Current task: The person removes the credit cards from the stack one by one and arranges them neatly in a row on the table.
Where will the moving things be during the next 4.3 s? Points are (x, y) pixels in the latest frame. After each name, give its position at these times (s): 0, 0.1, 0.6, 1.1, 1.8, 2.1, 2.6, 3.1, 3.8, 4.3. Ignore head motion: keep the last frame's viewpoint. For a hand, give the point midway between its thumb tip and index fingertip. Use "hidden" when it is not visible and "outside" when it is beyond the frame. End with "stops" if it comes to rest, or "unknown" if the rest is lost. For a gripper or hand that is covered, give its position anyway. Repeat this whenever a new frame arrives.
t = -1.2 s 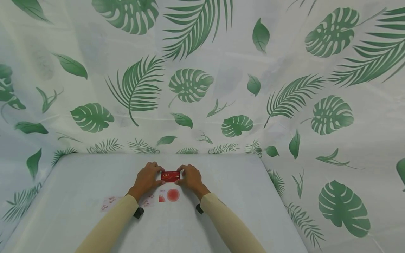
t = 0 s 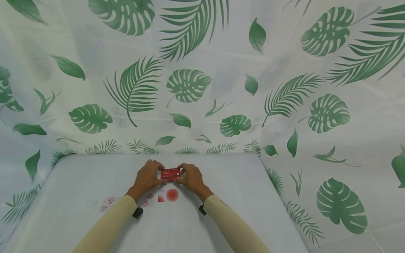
red VIP card: (170, 174) (171, 173) (172, 174) (175, 175) (178, 177) (180, 178) (184, 181) (187, 185) (191, 188) (192, 189)
left hand: (173, 175) (173, 174) (174, 175) (176, 176) (180, 177) (182, 178) (185, 182) (189, 185) (193, 189) (195, 190)
right hand: (183, 174) (184, 174) (185, 174) (187, 176) (191, 177) (193, 178) (196, 181) (200, 184) (204, 188) (206, 189)

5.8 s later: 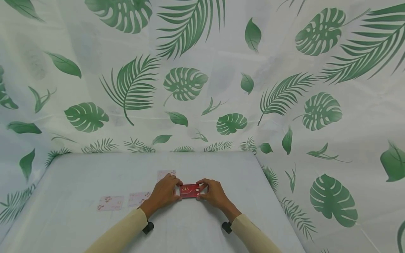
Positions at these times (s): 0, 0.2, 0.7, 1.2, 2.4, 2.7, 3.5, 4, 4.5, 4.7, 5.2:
left hand: (189, 191) (189, 191) (188, 192) (188, 192) (183, 186) (181, 184) (176, 182) (171, 178) (168, 176) stops
right hand: (203, 189) (203, 189) (202, 191) (202, 191) (196, 182) (194, 180) (190, 178) (187, 176) (184, 174) stops

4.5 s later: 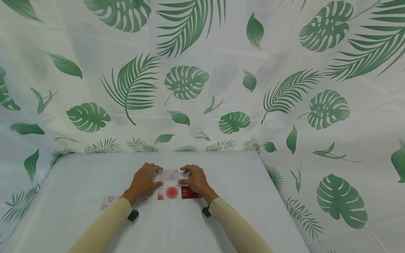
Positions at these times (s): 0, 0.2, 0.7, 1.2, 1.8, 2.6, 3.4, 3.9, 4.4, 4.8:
pale pink patterned card: (169, 175) (169, 175) (169, 175) (168, 175) (169, 175) (168, 174) (170, 171) (172, 171) (175, 171) (178, 173)
left hand: (170, 176) (170, 175) (170, 175) (170, 175) (170, 174) (169, 175) (172, 172) (173, 172) (176, 172) (179, 172)

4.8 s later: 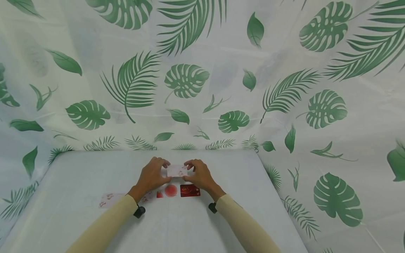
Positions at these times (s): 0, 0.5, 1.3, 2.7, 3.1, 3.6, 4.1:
pale pink patterned card: (177, 171) (181, 172) (187, 176) (199, 181) (203, 183) (207, 185) (208, 185)
left hand: (178, 171) (182, 171) (188, 175) (201, 181) (204, 183) (207, 184) (209, 185)
right hand: (190, 170) (194, 171) (200, 174) (212, 181) (215, 183) (219, 184) (221, 186)

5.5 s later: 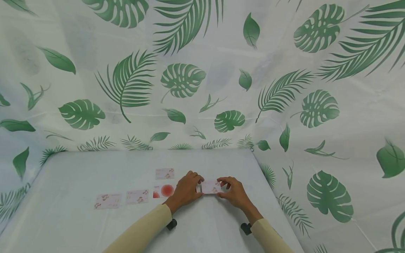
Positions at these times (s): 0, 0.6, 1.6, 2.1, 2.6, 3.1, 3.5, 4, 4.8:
left hand: (211, 186) (211, 187) (208, 187) (208, 188) (209, 187) (208, 185) (204, 183) (200, 181) (192, 178)
right hand: (224, 186) (224, 187) (221, 187) (221, 187) (220, 186) (217, 181) (212, 179) (206, 177) (201, 176)

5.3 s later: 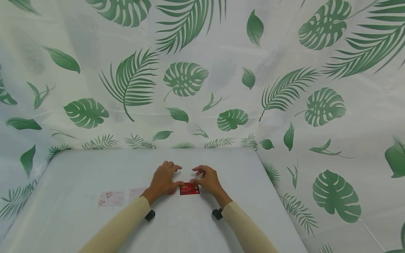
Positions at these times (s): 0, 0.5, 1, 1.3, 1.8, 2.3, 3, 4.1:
left hand: (190, 175) (184, 174) (179, 173) (176, 173) (174, 172) (171, 171) stops
right hand: (199, 174) (195, 174) (191, 174) (189, 173) (185, 173) (183, 171) stops

